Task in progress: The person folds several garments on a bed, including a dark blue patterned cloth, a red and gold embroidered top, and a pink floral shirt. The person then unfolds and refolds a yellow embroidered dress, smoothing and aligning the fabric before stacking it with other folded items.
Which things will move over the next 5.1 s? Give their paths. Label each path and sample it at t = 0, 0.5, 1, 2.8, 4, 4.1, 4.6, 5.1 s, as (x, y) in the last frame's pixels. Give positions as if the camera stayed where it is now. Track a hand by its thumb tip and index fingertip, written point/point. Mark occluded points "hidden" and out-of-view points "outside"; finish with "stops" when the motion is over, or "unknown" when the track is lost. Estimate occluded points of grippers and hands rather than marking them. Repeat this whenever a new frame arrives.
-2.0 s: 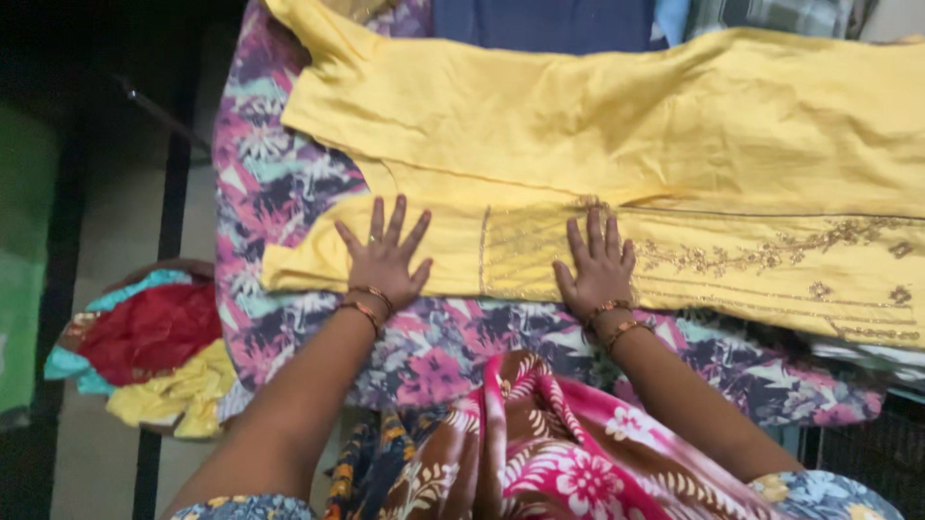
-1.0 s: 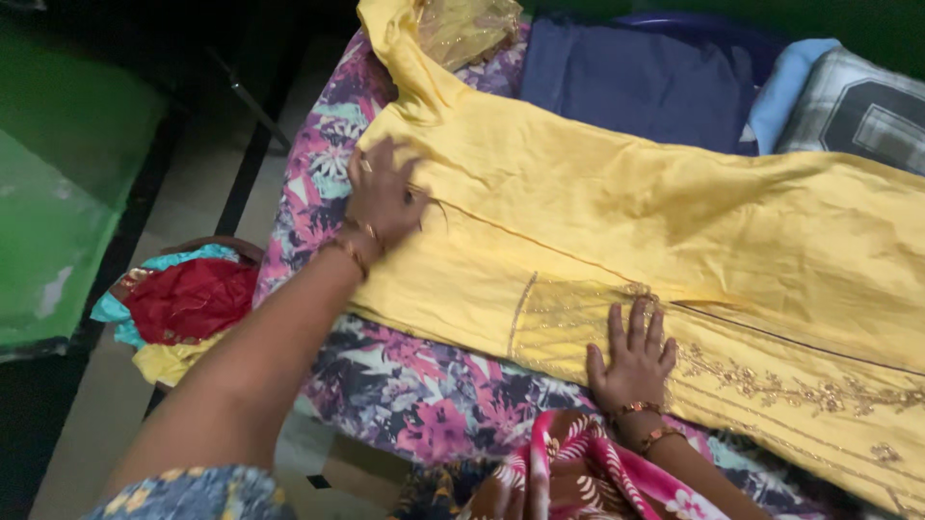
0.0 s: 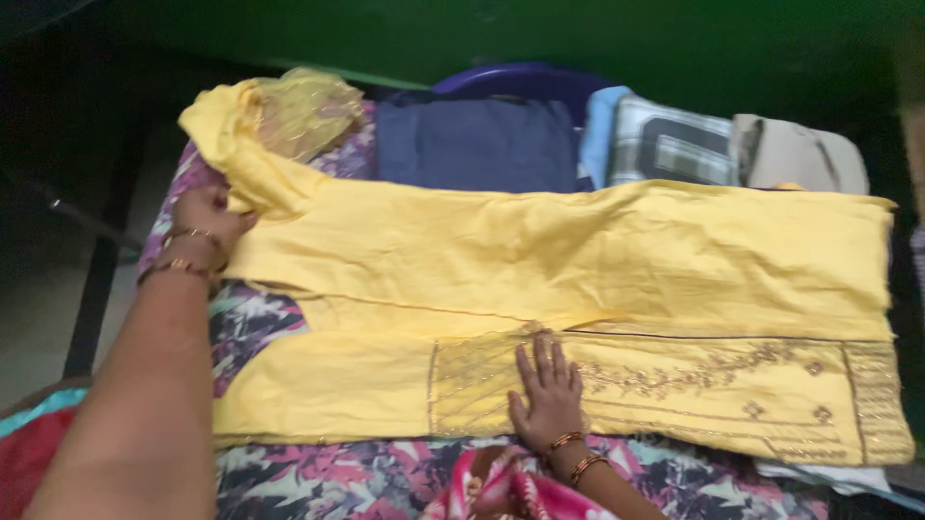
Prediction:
yellow embroidered dress: (556, 311) (539, 300) (536, 304) (544, 352) (428, 333) (424, 338) (456, 343) (505, 341)
left hand: (255, 223)/(228, 204) (246, 224)/(229, 221) (207, 213)/(219, 225) (251, 254)/(255, 229) (245, 256)/(258, 248) (248, 255)/(258, 251) (246, 255)/(262, 251) (226, 255)/(249, 246)
right hand: (510, 395)/(520, 349) (765, 218)/(755, 187) (792, 210)/(778, 188) (781, 372)/(784, 356) (274, 118)/(296, 127) (262, 120)/(289, 121) (248, 436)/(224, 410) (299, 494)/(272, 484)

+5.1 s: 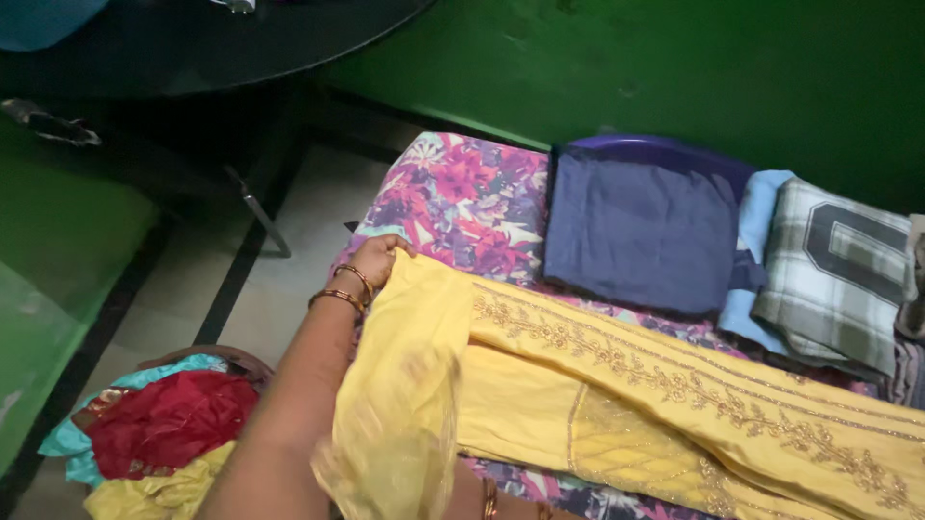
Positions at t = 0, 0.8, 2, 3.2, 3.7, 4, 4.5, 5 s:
yellow embroidered dress: (650, 412) (703, 436) (688, 431) (644, 450) (668, 503) (702, 452) (708, 428) (716, 436)
left hand: (391, 261)/(413, 258) (518, 360)/(515, 310) (300, 510)/(260, 504) outside outside/(398, 515) outside/(515, 501) (417, 307)/(450, 274) (439, 273)/(437, 267)
right hand: (424, 511)/(400, 492) (620, 404)/(637, 361) (550, 460)/(532, 423) (425, 477)/(417, 467) outside/(368, 462) (546, 362)/(529, 356) (691, 332)/(689, 325) (721, 375)/(738, 371)

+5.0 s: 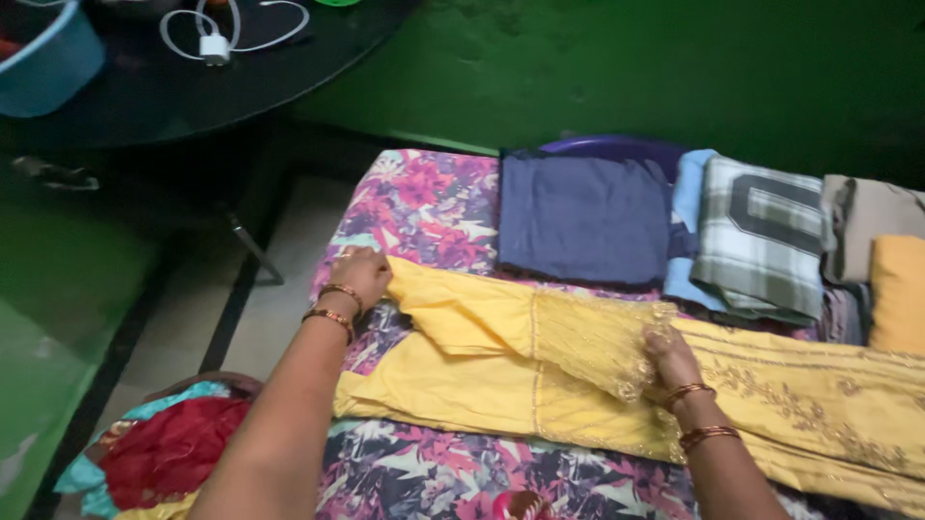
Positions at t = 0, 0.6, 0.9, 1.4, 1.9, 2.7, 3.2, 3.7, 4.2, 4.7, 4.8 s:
yellow embroidered dress: (643, 383) (649, 387) (662, 389) (657, 387) (654, 381) (651, 379) (653, 376) (652, 380) (647, 371) stops
left hand: (388, 272)/(387, 268) (408, 304)/(410, 292) (456, 356)/(457, 334) (442, 359)/(446, 346) (442, 335)/(441, 334) (385, 270)/(391, 262) (404, 273)/(396, 257) (398, 262)/(397, 257) (379, 258)/(379, 251) (400, 250)/(400, 245) (395, 247)/(395, 243)
right hand: (645, 330)/(666, 328) (648, 335)/(653, 336) (658, 327)/(661, 333) (692, 274)/(690, 282) (689, 273)/(694, 269) (736, 234)/(733, 221) (733, 246)/(735, 218) (744, 279)/(756, 268) (665, 465)/(646, 461) (657, 340)/(650, 324) (670, 336)/(664, 319)

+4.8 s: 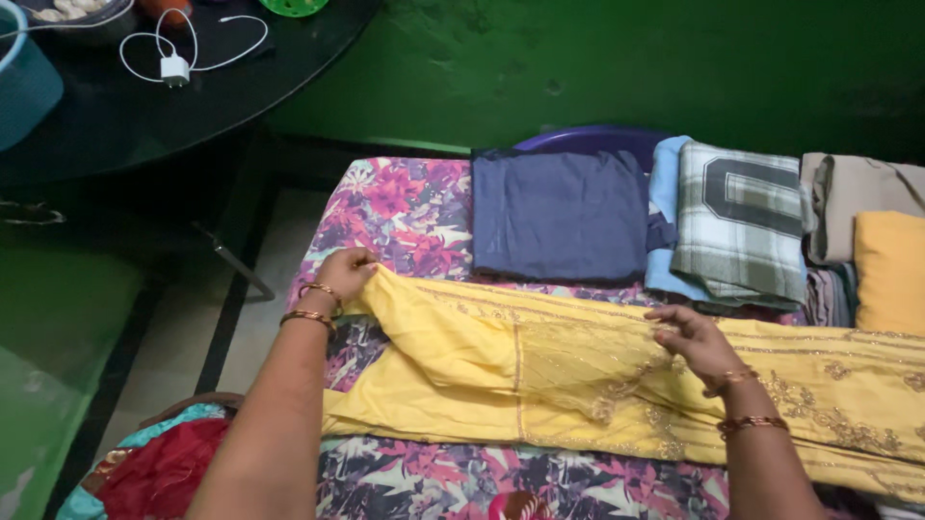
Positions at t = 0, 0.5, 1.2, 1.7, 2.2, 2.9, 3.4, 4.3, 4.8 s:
yellow embroidered dress: (636, 380) (638, 384) (646, 387) (641, 390) (645, 390) (664, 391) (664, 392) (674, 390) (661, 383)
left hand: (376, 267)/(376, 263) (383, 273)/(385, 265) (436, 322)/(424, 284) (400, 316)/(371, 281) (426, 303)/(402, 262) (510, 355)/(503, 304) (552, 379)/(546, 325) (550, 371)/(550, 327) (538, 364)/(501, 302)
right hand: (659, 338)/(652, 322) (655, 327)/(679, 310) (644, 365)/(651, 321) (574, 373)/(590, 333) (570, 369)/(587, 332) (583, 380)/(602, 335) (681, 403)/(695, 375) (622, 382)/(630, 346) (816, 402)/(838, 381)

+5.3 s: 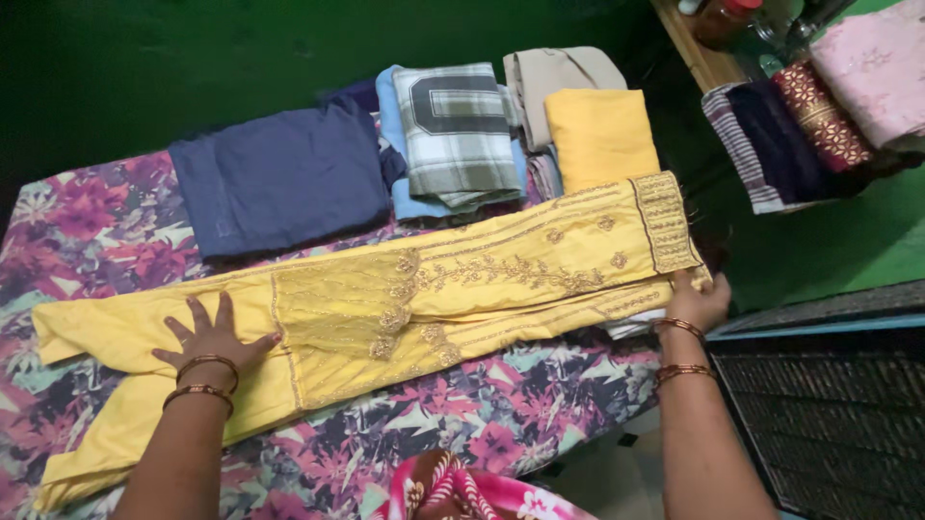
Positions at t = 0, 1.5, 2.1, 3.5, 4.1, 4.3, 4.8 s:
yellow embroidered dress: (397, 311) (337, 336) (220, 354) (224, 366) (218, 356) (214, 359) (229, 359)
left hand: (276, 341)/(226, 292) (215, 285)/(285, 269) (86, 372)/(108, 336) outside/(5, 377) (29, 386)/outside (182, 371)/(184, 325) (147, 366)/(117, 323)
right hand: (678, 269)/(717, 270) (368, 302)/(396, 264) (78, 445)/(22, 413) (361, 260)/(354, 250) (290, 312)/(305, 269) (272, 343)/(290, 294) (306, 331)/(323, 286)

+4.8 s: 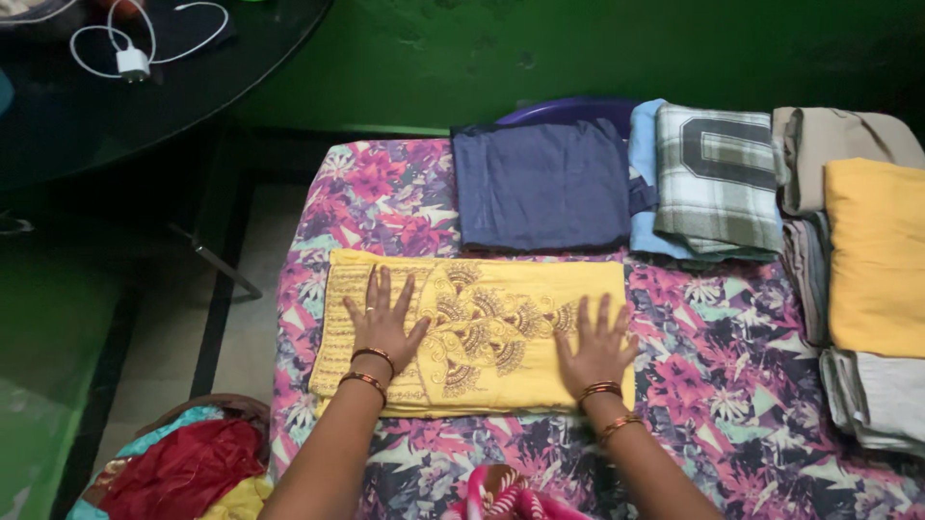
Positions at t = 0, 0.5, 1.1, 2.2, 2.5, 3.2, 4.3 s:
yellow embroidered dress: (474, 334) (474, 336) (610, 336) (621, 339) stops
folded plain yellow cloth: (879, 259) (879, 259) (879, 259) (880, 249) (881, 247) (901, 217) (525, 334)
left hand: (425, 321)/(410, 277) (455, 363)/(446, 315) (601, 397)/(602, 345) (619, 398)/(612, 348) (619, 397)/(611, 348) (623, 404)/(610, 351) (497, 300)/(506, 297)
right hand: (556, 331)/(584, 295) (591, 334)/(595, 322) (732, 334)/(730, 316) (841, 260)/(918, 231) (859, 253)/(910, 229) outside (528, 363)/(532, 327)

